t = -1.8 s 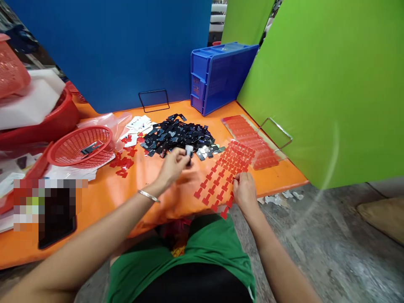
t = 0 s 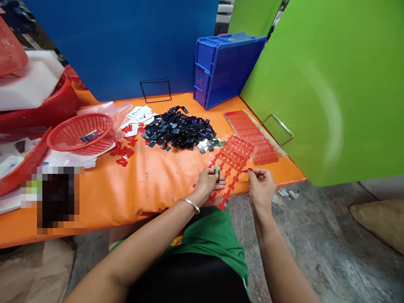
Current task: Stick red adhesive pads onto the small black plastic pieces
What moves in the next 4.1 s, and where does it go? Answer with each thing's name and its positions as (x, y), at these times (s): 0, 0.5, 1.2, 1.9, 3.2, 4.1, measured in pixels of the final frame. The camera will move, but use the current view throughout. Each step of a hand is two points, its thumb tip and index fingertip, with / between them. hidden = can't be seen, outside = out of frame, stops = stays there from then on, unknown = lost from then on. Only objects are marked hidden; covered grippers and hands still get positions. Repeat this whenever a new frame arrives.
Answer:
small black plastic piece: (217, 173) (202, 184) (202, 185) (202, 184) (202, 184) hidden
red adhesive pad: (247, 171) (205, 186) (204, 185) (203, 184) (203, 184) hidden
left hand: (219, 176)/(218, 172) (203, 190)/(206, 184) (202, 191)/(207, 184) (204, 186)/(206, 184) (205, 185)/(206, 183) (90, 123)/(83, 118)
right hand: (248, 170)/(253, 171) (206, 183)/(211, 183) (203, 184)/(209, 183) (204, 185)/(207, 184) (205, 180)/(215, 174) (202, 174)/(201, 178)

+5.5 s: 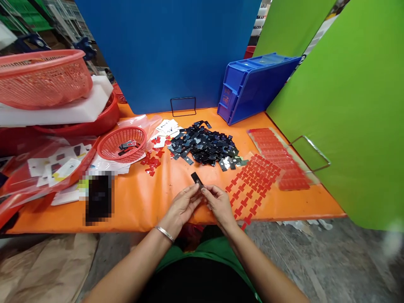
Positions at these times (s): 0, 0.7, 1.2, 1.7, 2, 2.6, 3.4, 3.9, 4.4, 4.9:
small black plastic piece: (197, 180) (209, 195) (213, 190) (236, 170) (236, 168) (213, 198) stops
red adhesive pad: hidden hidden hidden (245, 175) (254, 177) (217, 195) stops
left hand: (199, 185)/(198, 186) (214, 198)/(209, 197) (217, 190)/(215, 191) (238, 170)/(238, 170) (238, 170)/(237, 169) (217, 204)/(217, 199) (216, 205)/(218, 198) (217, 204)/(218, 199) (217, 200)/(218, 198) (218, 200)/(218, 199)
right hand: (203, 187)/(202, 189) (251, 176)/(248, 177) (248, 176)/(247, 175) (249, 177)/(247, 175) (255, 176)/(256, 178) (215, 197)/(220, 196) (214, 199)/(219, 197) (214, 199)/(219, 197) (218, 198)/(218, 197) (218, 193)/(220, 196)

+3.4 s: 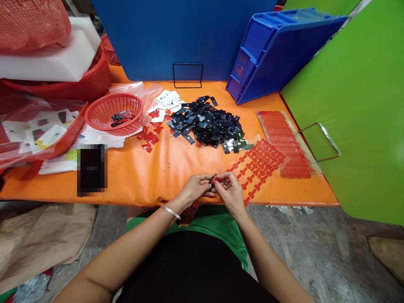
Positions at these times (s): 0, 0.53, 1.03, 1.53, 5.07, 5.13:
right hand: (214, 180)/(219, 179) (214, 180)/(219, 179) (219, 179)/(219, 179) (219, 175)/(220, 178) (208, 173)/(209, 178) (207, 171)/(208, 176)

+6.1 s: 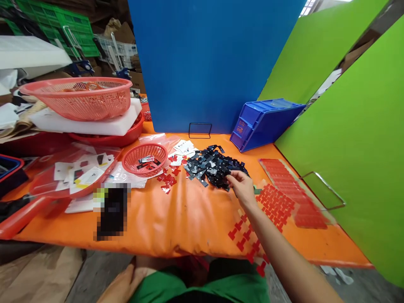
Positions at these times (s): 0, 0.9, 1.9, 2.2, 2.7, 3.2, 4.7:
small black plastic piece: (227, 176) (209, 227) (218, 228) (218, 228) (217, 228) (215, 228) (213, 226)
red adhesive pad: hidden hidden hidden hidden (270, 214) (270, 216) (215, 228)
right hand: (227, 175)/(228, 175) (224, 232)/(216, 228) (275, 215)/(270, 213) (273, 213)/(270, 214) (273, 215)/(268, 214) (271, 217)/(274, 219) (216, 229)/(219, 228)

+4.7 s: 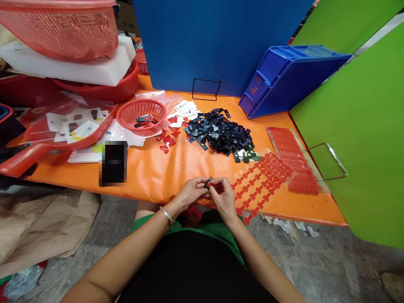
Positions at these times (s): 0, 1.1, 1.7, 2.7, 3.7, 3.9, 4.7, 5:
small black plastic piece: hidden hidden hidden hidden (221, 157) (207, 178) (205, 180) (207, 184)
red adhesive pad: (210, 184) (210, 181) (211, 182) (206, 175) hidden hidden hidden hidden
left hand: (212, 192)/(213, 183) (214, 185)/(214, 182) (214, 186)/(214, 183) (204, 175)/(206, 173) (197, 172)/(197, 172) (204, 172)/(204, 169) (203, 180)/(201, 175) (206, 185)/(208, 184)
right hand: (211, 185)/(213, 184) (214, 184)/(213, 183) (214, 179)/(215, 182) (217, 173)/(213, 179) (223, 160)/(224, 166) (209, 180)/(207, 186) (211, 181)/(207, 184) (227, 181)/(223, 182)

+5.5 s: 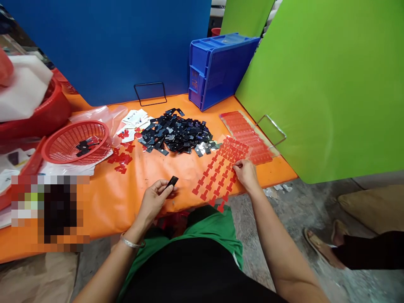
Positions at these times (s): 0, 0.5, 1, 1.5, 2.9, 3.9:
small black plastic piece: (172, 183) (190, 172) (220, 158) (219, 159) (175, 186) (175, 185)
red adhesive pad: hidden hidden (236, 164) (243, 165) (178, 187) (177, 186)
left hand: (175, 186)/(173, 185) (193, 172)/(191, 174) (222, 157)/(223, 158) (220, 159)/(222, 161) (178, 194)/(179, 184) (179, 191)/(179, 184)
right hand: (236, 165)/(234, 166) (236, 166)/(233, 167) (237, 166)/(236, 166) (243, 164)/(246, 166) (176, 186)/(182, 184) (177, 186)/(182, 185)

